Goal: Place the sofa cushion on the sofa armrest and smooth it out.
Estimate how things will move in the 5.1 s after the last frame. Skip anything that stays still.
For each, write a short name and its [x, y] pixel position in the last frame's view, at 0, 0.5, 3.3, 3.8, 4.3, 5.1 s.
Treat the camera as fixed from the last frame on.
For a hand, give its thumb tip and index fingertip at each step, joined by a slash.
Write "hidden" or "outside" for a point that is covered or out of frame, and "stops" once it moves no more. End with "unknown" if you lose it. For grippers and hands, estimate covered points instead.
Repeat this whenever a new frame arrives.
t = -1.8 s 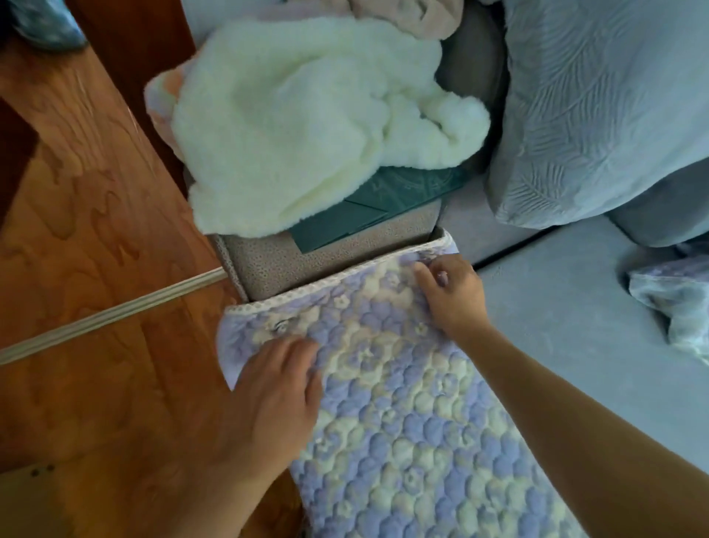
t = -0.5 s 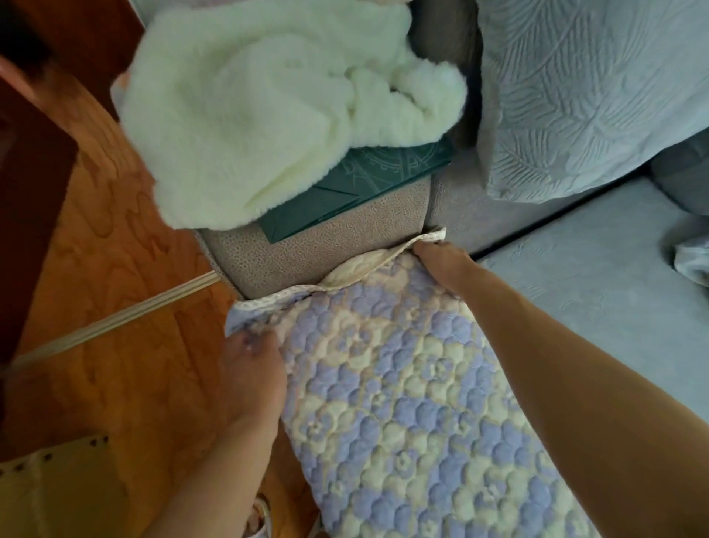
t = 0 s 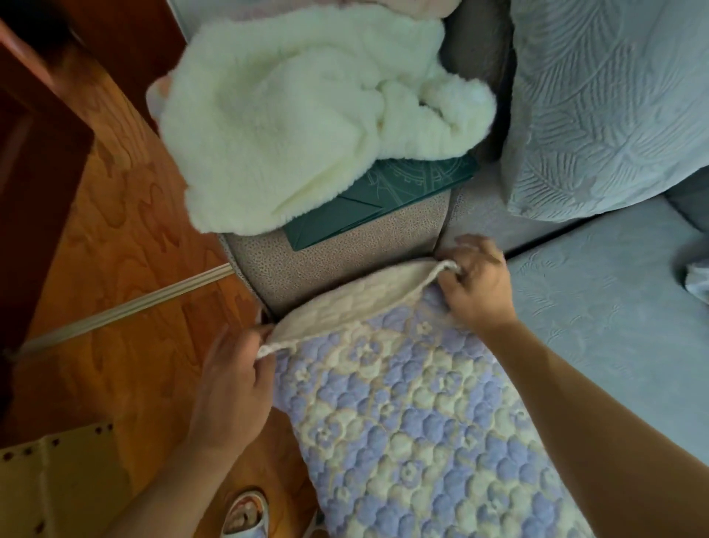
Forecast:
purple floral quilted mat: [427, 449] [429, 434] [432, 448] [414, 441] [424, 431] [456, 503]
left hand: [274, 352]/[264, 362] [269, 316]/[266, 327] unknown
right hand: [443, 267]/[441, 264] [423, 249]/[434, 245] [471, 239]/[470, 248] [448, 267]/[438, 287] [451, 278]/[442, 289] outside/[517, 526]

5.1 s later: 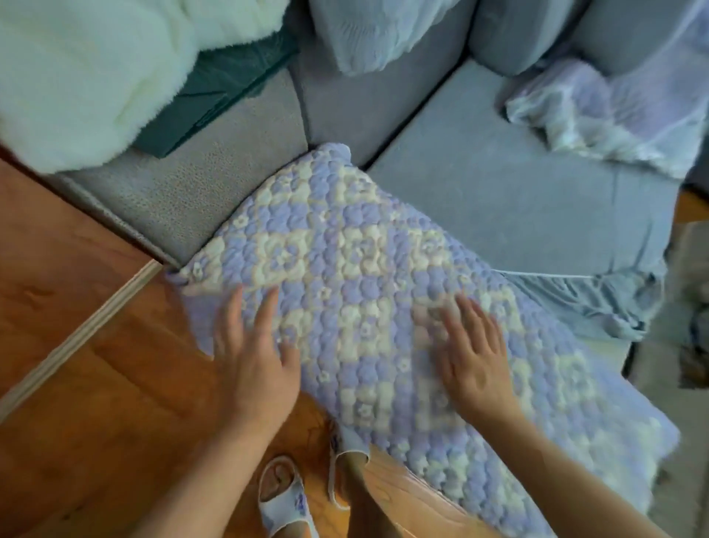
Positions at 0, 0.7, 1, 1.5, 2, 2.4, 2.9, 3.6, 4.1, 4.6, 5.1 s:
purple floral quilted mat: [410, 327] [498, 384] [578, 424] [631, 441] [614, 467] [596, 477] [593, 434] [570, 398] [574, 400] [682, 503] [654, 467]
left hand: [283, 339]/[273, 294] [533, 523]/[527, 462] outside/[601, 487] outside/[610, 531] outside outside [576, 532]/[563, 511] [532, 495]/[514, 471] [537, 496]/[521, 477] outside/[699, 509] [631, 433]/[622, 437]
right hand: [447, 344]/[455, 316] outside outside outside outside/[550, 530] [548, 528]/[519, 494] [524, 503]/[526, 497] [517, 493]/[501, 480] [512, 492]/[504, 484] [560, 528]/[563, 512] [618, 424]/[597, 420]

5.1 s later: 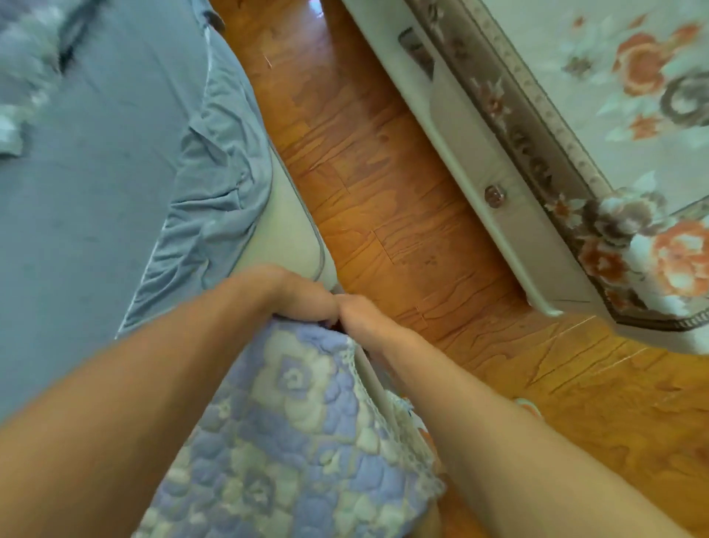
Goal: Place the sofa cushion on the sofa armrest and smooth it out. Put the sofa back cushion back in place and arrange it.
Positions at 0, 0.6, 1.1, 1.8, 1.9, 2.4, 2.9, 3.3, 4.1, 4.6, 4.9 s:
purple floral quilted mat: [255, 455] [247, 450] [236, 482] [217, 486] [191, 491] [132, 513] [124, 505] [191, 484] stops
gray fitted seat cover: [111, 189] [111, 189] [111, 189] [111, 189] [111, 189] [111, 189] [111, 189] [111, 189] outside outside outside
left hand: [322, 323]/[324, 338] [337, 334]/[316, 344] [402, 307]/[363, 317] [356, 336]/[351, 338] [355, 321]/[340, 325] [325, 283]/[305, 282] [237, 318]/[219, 319] [200, 262]/[211, 271] [155, 193]/[186, 230] [260, 235]/[266, 212] [208, 223]/[209, 220]
right hand: [329, 308]/[319, 325] [312, 341]/[301, 365] [431, 459]/[402, 490] [381, 414]/[356, 428] [375, 419]/[359, 423] [398, 389]/[391, 402] [268, 157]/[270, 168] [147, 142]/[160, 154] [219, 128]/[218, 142] [179, 164]/[188, 183] [139, 268]/[147, 265]

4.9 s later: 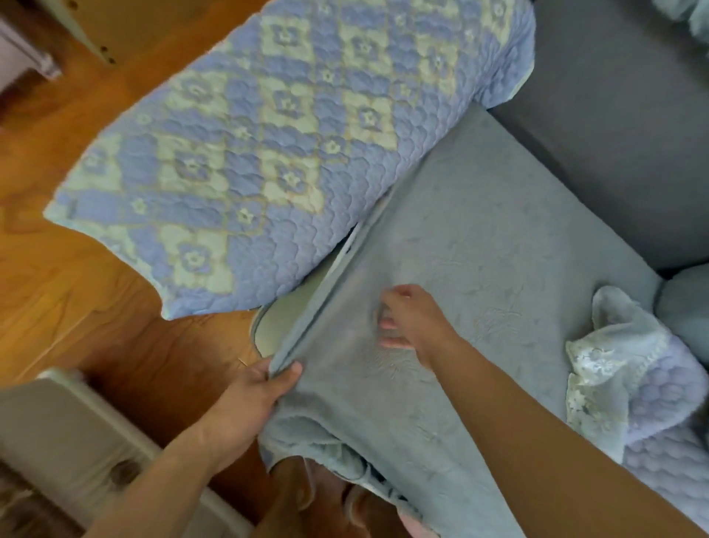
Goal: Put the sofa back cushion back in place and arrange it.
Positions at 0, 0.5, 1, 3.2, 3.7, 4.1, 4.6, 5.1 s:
gray fitted seat cover: [471, 311] [457, 358] [396, 338] [390, 314] [393, 322] [406, 333] [450, 305] [450, 282]
left hand: [306, 362]/[320, 362] [302, 396]/[299, 409] [238, 332]/[241, 326] [252, 325]/[277, 332] unknown
right hand: [380, 294]/[384, 296] [418, 253]/[407, 256] [349, 241]/[344, 229] [335, 234]/[343, 215] [316, 260]/[319, 240] [320, 262]/[318, 234] [401, 228]/[407, 197] [411, 175]/[426, 173]

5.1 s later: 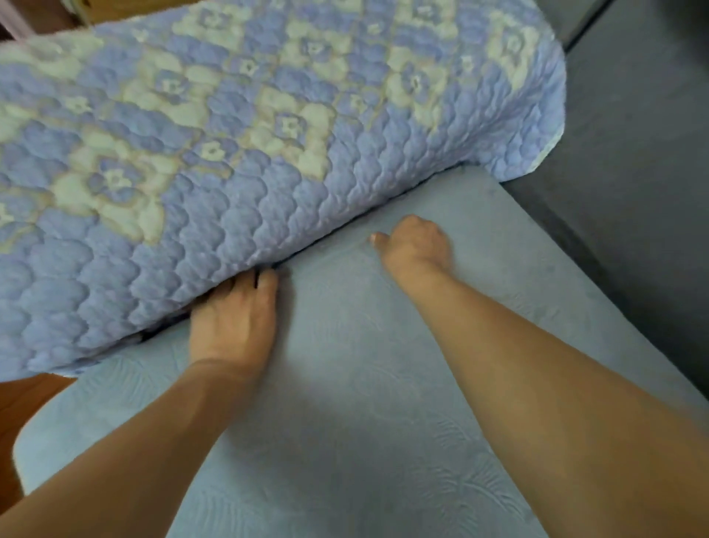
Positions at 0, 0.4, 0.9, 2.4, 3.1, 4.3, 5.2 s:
purple floral quilted mat: [244, 139] [244, 139] [244, 139] [314, 125] [244, 185] stops
gray fitted seat cover: [388, 410] [395, 382] [420, 375] [464, 273] [464, 273] [482, 311] [449, 415]
left hand: [249, 300]/[251, 294] [315, 337]/[307, 293] [329, 267]/[273, 243] [402, 257]/[395, 228] [403, 255]/[395, 225] [403, 220]/[363, 209] [348, 367]/[333, 320]
right hand: [378, 234]/[403, 237] [375, 212]/[372, 212] [352, 212]/[351, 193] [486, 120]/[502, 109] [522, 149]/[533, 126] [399, 178]/[397, 158] [406, 436]/[414, 386]

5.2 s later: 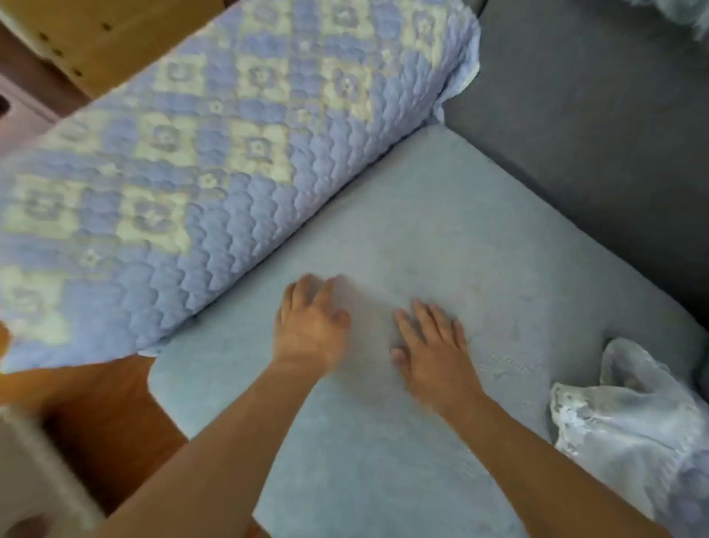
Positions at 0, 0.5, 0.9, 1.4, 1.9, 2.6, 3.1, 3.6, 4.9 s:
gray fitted seat cover: [427, 333] [356, 386] [331, 387] [340, 383] [322, 379] [303, 392] [346, 383] [328, 406] [406, 403]
left hand: [343, 310]/[330, 281] [172, 370]/[192, 378] [180, 366]/[199, 361] [210, 403]/[212, 398] [200, 377]/[217, 395] [174, 371]/[187, 381] [200, 360]/[204, 372] [182, 387]/[199, 390] [291, 479]/[307, 417]
right hand: [396, 352]/[400, 318] [231, 323]/[246, 297] [242, 316]/[257, 296] [239, 317]/[252, 292] [240, 316]/[253, 290] [240, 318]/[254, 300] [242, 318]/[260, 297] [238, 317]/[247, 290] outside

